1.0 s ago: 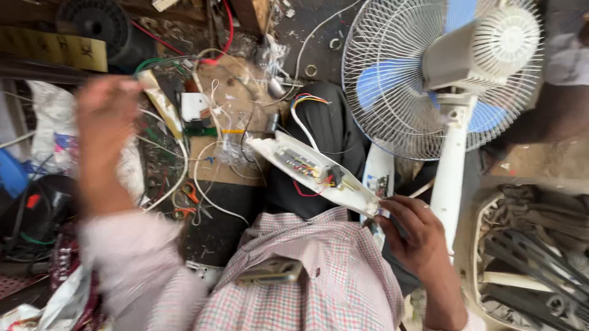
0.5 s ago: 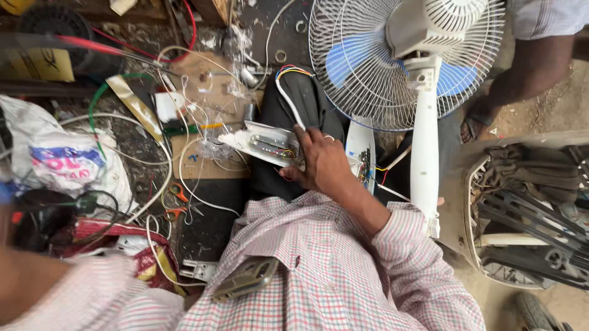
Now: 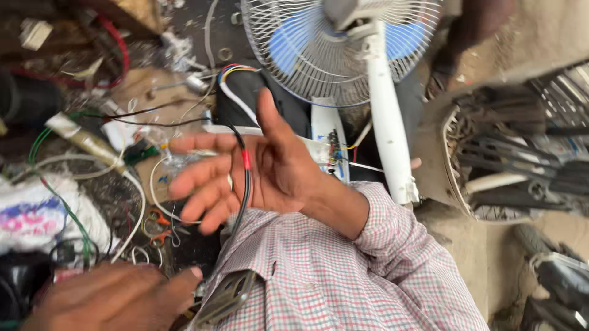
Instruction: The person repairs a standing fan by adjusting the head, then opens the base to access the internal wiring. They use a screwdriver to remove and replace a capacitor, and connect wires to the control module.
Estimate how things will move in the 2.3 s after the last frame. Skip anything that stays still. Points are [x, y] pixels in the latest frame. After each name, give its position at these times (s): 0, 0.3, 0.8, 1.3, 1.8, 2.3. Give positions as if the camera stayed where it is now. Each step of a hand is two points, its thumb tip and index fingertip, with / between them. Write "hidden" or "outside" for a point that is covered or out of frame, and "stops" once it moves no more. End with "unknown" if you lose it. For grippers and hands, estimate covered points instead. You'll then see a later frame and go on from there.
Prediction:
green and black wire leads: [120, 118] [153, 200] [262, 225] [253, 188] [334, 141] [335, 96]
yellowish flat strip: [87, 142] [87, 142] [65, 221] [101, 192] stops
left hand: [150, 296]/[165, 265] [110, 240]/[103, 207] [109, 217]/[87, 185] [196, 150]/[211, 102] [360, 106]/[362, 86] [375, 82]/[379, 80]
right hand: [270, 111]/[197, 151] [547, 66]/[505, 77] outside/[588, 113] [346, 137]/[343, 165] [388, 94]/[358, 80] [374, 114]/[372, 110]

